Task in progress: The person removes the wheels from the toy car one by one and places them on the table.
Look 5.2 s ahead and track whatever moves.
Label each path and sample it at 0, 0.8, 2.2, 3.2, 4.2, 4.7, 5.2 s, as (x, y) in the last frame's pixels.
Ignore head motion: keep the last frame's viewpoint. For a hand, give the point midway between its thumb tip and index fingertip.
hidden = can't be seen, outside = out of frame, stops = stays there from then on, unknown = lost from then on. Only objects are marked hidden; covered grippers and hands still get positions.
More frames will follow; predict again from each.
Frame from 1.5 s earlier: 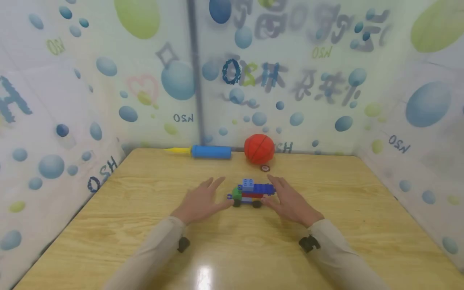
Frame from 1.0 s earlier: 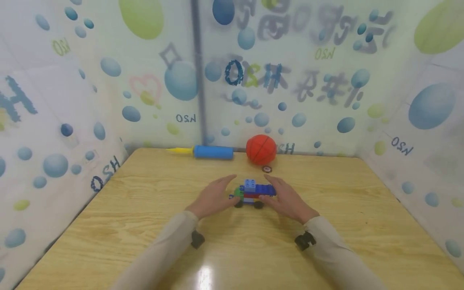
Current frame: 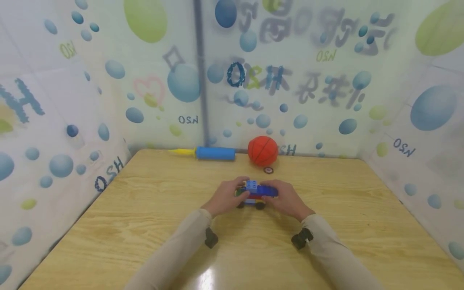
black toy wheel: (260, 205) (260, 207) (271, 201) (268, 183) (264, 184) stops
black toy wheel: (241, 205) (240, 206) (249, 212) (258, 208) (262, 211) (262, 214) (262, 215)
left hand: (247, 186) (247, 187) (254, 187) (252, 185) (252, 190) (254, 196) (253, 196)
right hand: (258, 191) (257, 191) (256, 182) (260, 176) (255, 186) (252, 189) (253, 190)

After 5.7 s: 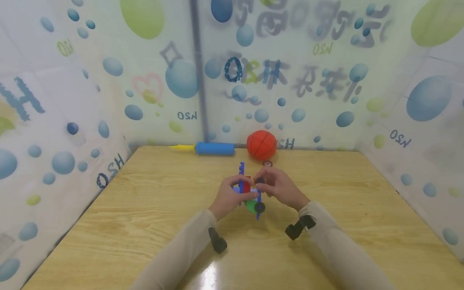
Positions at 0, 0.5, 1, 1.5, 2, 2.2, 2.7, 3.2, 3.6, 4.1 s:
toy brick car: (249, 191) (247, 192) (247, 188) (240, 187) (239, 186) (239, 186) (238, 186) (239, 185) (240, 185) (236, 181)
black toy wheel: (260, 181) (258, 184) (260, 184) (269, 175) (270, 174) (272, 174) (274, 173) (275, 176) stops
black toy wheel: (260, 208) (257, 209) (256, 205) (250, 203) (249, 202) (249, 202) (249, 201) (250, 200) (250, 199) (249, 194)
left hand: (252, 188) (250, 191) (250, 188) (241, 183) (239, 183) (239, 183) (239, 183) (241, 181) (242, 180) (239, 176)
right hand: (250, 185) (249, 188) (251, 187) (262, 175) (265, 174) (268, 174) (270, 173) (273, 176) stops

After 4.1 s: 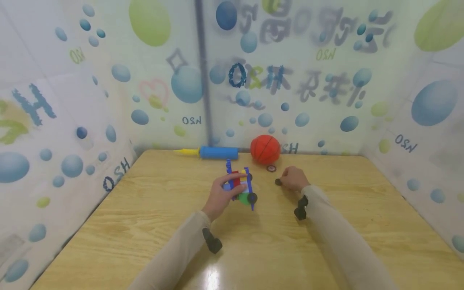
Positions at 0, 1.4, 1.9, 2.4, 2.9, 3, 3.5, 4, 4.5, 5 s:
left hand: (243, 179) (244, 188) (246, 188) (248, 191) (248, 191) (247, 191) (244, 184) stops
right hand: (279, 181) (251, 193) (248, 197) (248, 199) (247, 200) (246, 200) (248, 197) (248, 198) (245, 202) (244, 207)

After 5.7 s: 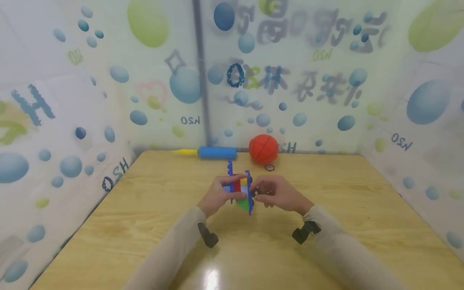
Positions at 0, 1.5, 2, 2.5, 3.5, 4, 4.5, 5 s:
black toy wheel: (257, 193) (287, 182) stops
black toy wheel: hidden (249, 206) (249, 206) (251, 207) hidden hidden hidden (258, 199)
black toy wheel: (251, 180) (248, 184) (248, 182) (250, 184) hidden hidden hidden (243, 195)
left hand: (243, 184) (240, 190) (240, 190) (242, 191) (239, 179) (238, 174) (241, 183) (236, 177)
right hand: (248, 196) (283, 184) (283, 183) (283, 183) (260, 185) (246, 193) (247, 192) (254, 188)

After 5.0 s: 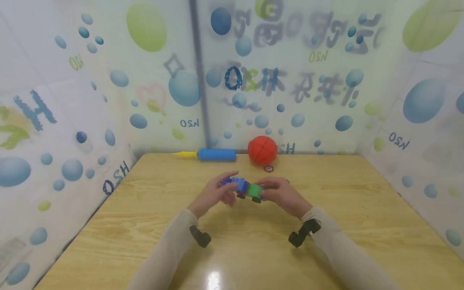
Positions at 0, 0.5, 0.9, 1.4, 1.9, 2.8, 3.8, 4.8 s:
toy brick car: (245, 188) (246, 195) (243, 202) (242, 198) (242, 201) (240, 202) (241, 194) (237, 195)
black toy wheel: (257, 200) (261, 203) (262, 198) (258, 183) (256, 184) (256, 187) (260, 180) (287, 176)
black toy wheel: (241, 196) (241, 212) (247, 218) (252, 208) (253, 210) (251, 212) (251, 201) (247, 201)
left hand: (234, 177) (246, 185) (252, 193) (248, 186) (248, 190) (248, 192) (247, 181) (241, 181)
right hand: (253, 189) (256, 190) (258, 184) (259, 177) (250, 184) (247, 190) (253, 181) (281, 179)

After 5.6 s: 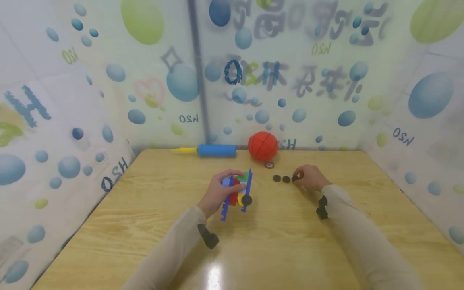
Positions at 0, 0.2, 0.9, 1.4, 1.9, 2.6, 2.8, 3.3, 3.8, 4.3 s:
right hand: (290, 180) (290, 180) (289, 181) (291, 179) (279, 182) (249, 194) (246, 196) (241, 200) (239, 200) (237, 202)

